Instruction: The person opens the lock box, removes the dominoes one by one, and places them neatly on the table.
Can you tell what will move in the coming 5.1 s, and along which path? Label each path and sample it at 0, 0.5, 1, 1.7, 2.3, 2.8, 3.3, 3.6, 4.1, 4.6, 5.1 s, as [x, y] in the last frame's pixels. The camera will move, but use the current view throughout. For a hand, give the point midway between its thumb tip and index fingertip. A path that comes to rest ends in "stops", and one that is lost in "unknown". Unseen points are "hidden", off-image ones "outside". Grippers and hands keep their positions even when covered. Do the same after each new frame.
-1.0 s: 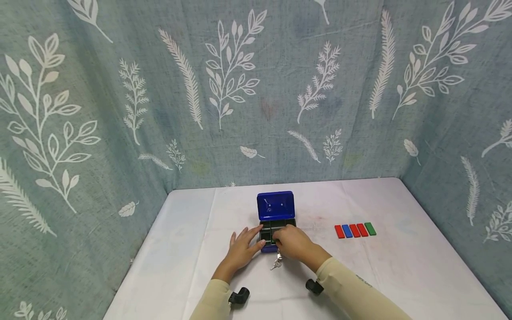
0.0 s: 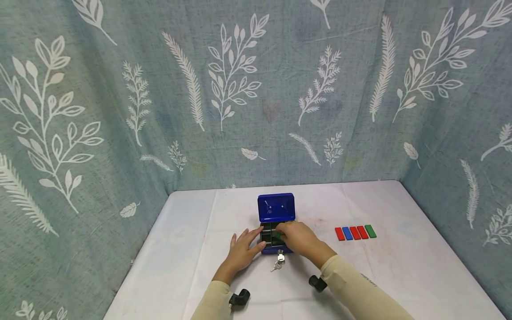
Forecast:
green domino: [278, 237] [283, 234] [289, 233] [312, 229] [331, 229] [353, 226] [368, 225] [374, 226] [378, 228] stops
right hand: [269, 234] [272, 229] [279, 228] [302, 224] [321, 224] [343, 221] [358, 220] [365, 222] [370, 223] stops

